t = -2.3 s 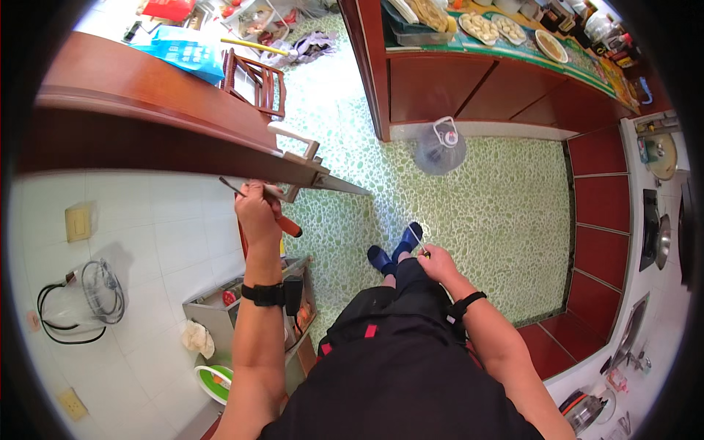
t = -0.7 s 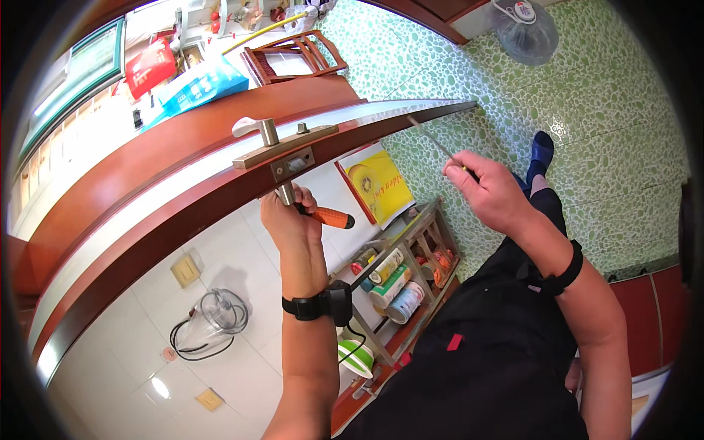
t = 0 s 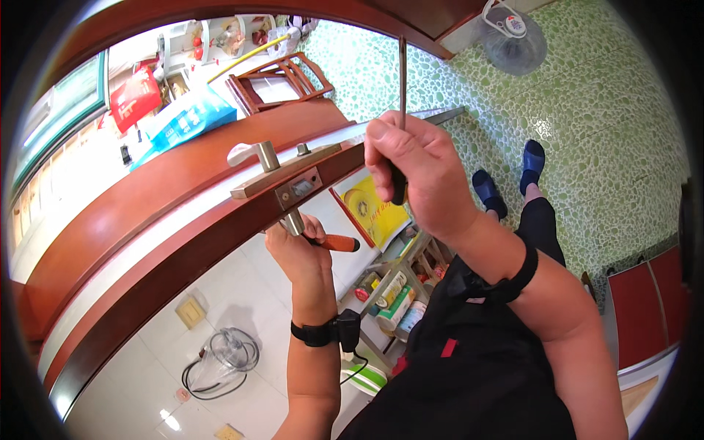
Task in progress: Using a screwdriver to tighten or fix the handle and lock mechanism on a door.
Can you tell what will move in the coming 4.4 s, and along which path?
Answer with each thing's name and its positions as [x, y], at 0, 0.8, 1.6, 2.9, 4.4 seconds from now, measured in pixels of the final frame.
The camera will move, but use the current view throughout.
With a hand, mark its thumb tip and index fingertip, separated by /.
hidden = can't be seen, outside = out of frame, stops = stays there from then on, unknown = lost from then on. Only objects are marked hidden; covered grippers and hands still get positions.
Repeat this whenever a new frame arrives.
red wooden door with frosted glass and lever handle: [236, 203] [226, 193] [224, 192] [235, 194] [240, 196]
orange-handled screwdriver: [317, 241] [305, 232] [306, 231] [316, 231] [301, 231]
black and yellow screwdriver: [401, 132] [472, 85] [406, 65] [345, 196] [351, 152]
left hand: [267, 206]/[284, 206] [258, 195]/[288, 210] [256, 193]/[292, 204] [266, 196]/[296, 199] [261, 201]/[287, 200]
right hand: [378, 122]/[378, 164] [404, 52]/[392, 123] [350, 65]/[359, 121] [329, 175]/[320, 153] [330, 181]/[315, 141]

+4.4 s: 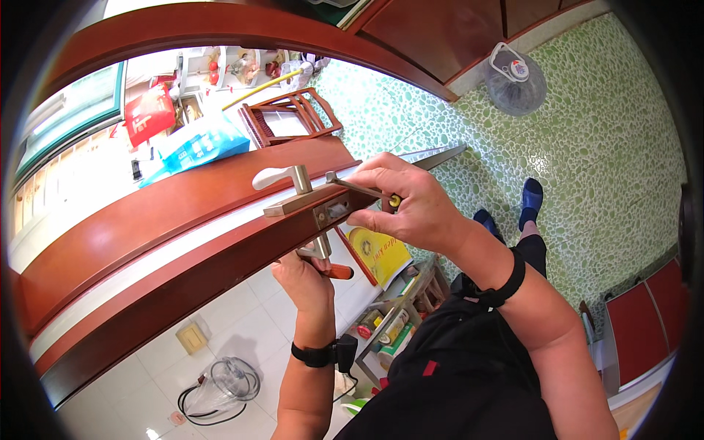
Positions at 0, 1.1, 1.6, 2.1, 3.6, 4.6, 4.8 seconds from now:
red wooden door with frosted glass and lever handle: [264, 229] [265, 228] [267, 230] [266, 226] [255, 304] [274, 306] [266, 314]
orange-handled screwdriver: [319, 267] [326, 273] [316, 278] [328, 273] [392, 363] [384, 368] [366, 375]
black and yellow screwdriver: [376, 195] [379, 203] [381, 196] [383, 192] [450, 278] [447, 273] [430, 295]
left hand: [281, 235]/[306, 236] [272, 238]/[308, 232] [274, 244]/[303, 251] [282, 243]/[308, 247] [358, 358]/[369, 338] [361, 352]/[347, 349] [354, 349]/[347, 347]
right hand: [355, 221]/[344, 182] [362, 219]/[354, 179] [362, 217]/[358, 185] [362, 213]/[359, 183] [463, 295]/[450, 277] [462, 273]/[447, 264] [447, 295]/[431, 286]

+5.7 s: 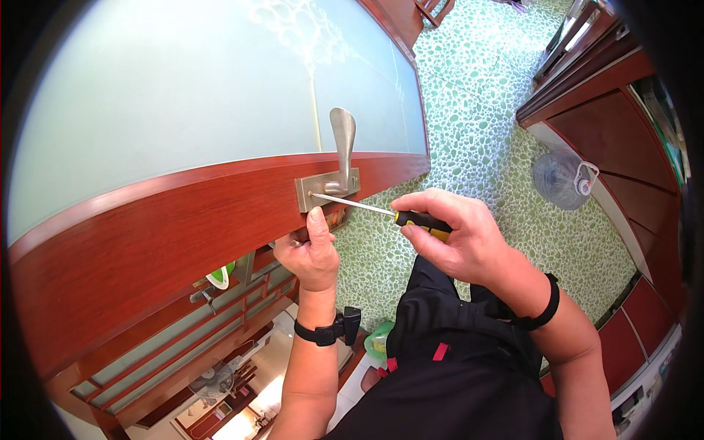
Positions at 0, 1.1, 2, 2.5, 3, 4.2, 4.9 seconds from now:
red wooden door with frosted glass and lever handle: [248, 99] [245, 116] [242, 117] [258, 105] [271, 104] stops
black and yellow screwdriver: [396, 216] [382, 218] [393, 209] [412, 202] hidden [415, 192] [410, 189]
left hand: [311, 208]/[312, 198] [319, 214]/[310, 201] [329, 212]/[319, 197] [308, 215]/[290, 195] [306, 210]/[293, 198] [328, 203]/[320, 196] [324, 206]/[319, 200]
right hand: [409, 229]/[402, 207] [405, 231]/[392, 212] [424, 225]/[401, 212] [422, 215]/[417, 196] unknown

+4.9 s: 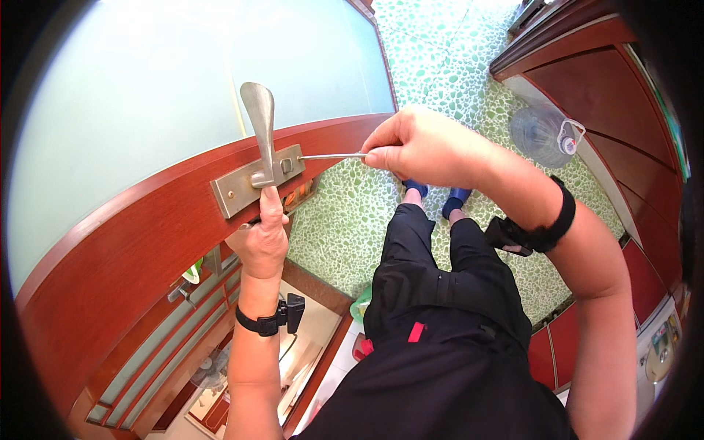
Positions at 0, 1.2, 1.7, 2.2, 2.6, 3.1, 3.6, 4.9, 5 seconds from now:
red wooden door with frosted glass and lever handle: [192, 88] [199, 49] outside hidden hidden hidden hidden hidden hidden
orange-handled screwdriver: [249, 225] [254, 224] [264, 167] [410, 1] outside outside outside outside outside
black and yellow screwdriver: [365, 155] [438, 156] [500, 230] [492, 266] [496, 274] [488, 274] [483, 271] [482, 278] [481, 276]
left hand: [266, 186]/[262, 180] [277, 206]/[264, 182] [277, 144]/[287, 132] [428, 9]/outside outside outside outside outside outside
right hand: [375, 165]/[374, 167] [437, 173]/[436, 154] [495, 234]/[498, 230] [489, 267]/[485, 268] [493, 278]/[491, 275] [486, 275]/[483, 273] [480, 272]/[479, 269] [478, 278]/[477, 276] [476, 278]/[477, 276]

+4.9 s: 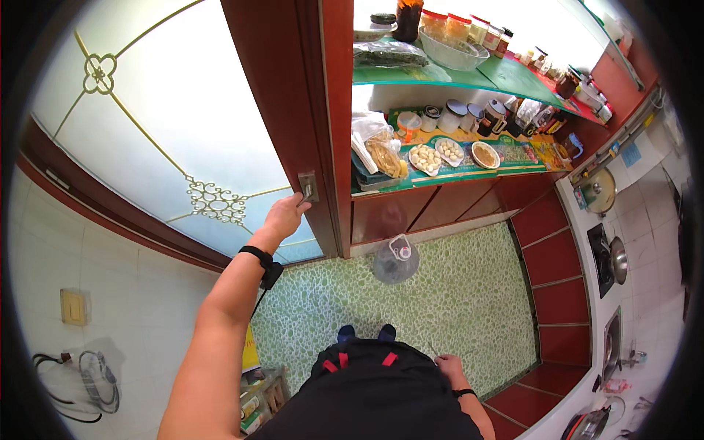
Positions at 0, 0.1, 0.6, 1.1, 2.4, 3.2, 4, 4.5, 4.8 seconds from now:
red wooden door with frosted glass and lever handle: [176, 126] [177, 128] [171, 140] [170, 151] [170, 161] [178, 145] [180, 133] stops
orange-handled screwdriver: [299, 201] [299, 203] [299, 223] [267, 254] [271, 263] [294, 227] [296, 205] [298, 195] [296, 196]
left hand: [307, 204]/[297, 203] [309, 204]/[299, 204] [310, 226]/[299, 224] [303, 239]/[295, 228] [309, 258]/[297, 252] [311, 229]/[304, 227] [312, 207]/[298, 207] [309, 195]/[299, 197] [309, 196]/[298, 195]

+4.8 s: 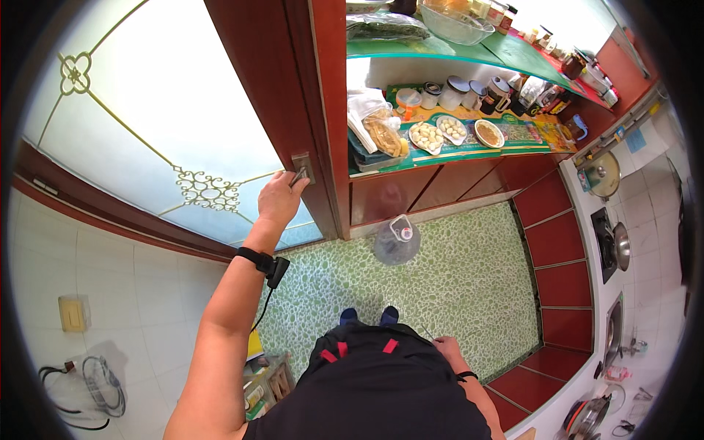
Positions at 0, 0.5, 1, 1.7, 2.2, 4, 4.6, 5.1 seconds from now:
red wooden door with frosted glass and lever handle: [163, 123] [163, 125] [162, 125] [159, 121] [165, 125] [152, 324] [177, 337] [188, 350]
orange-handled screwdriver: [294, 179] [269, 187] [290, 187] [289, 188] [292, 196] [292, 385] [265, 401] [266, 408]
black and yellow screwdriver: [433, 339] [434, 340] [431, 344] [428, 346] [429, 345] [451, 315] [363, 320] [275, 362]
left hand: [307, 179]/[295, 178] [272, 192]/[272, 176] [302, 188]/[292, 180] [306, 185]/[297, 186] [309, 195]/[302, 197] [289, 358]/[278, 357] [273, 381]/[259, 380] [275, 386]/[256, 385]
right hand: [431, 341]/[434, 340] [430, 343]/[432, 342] [428, 347]/[431, 344] [426, 349]/[428, 346] [426, 348]/[427, 346] [444, 321]/[445, 316] [358, 326]/[358, 319] [274, 382]/[261, 365]

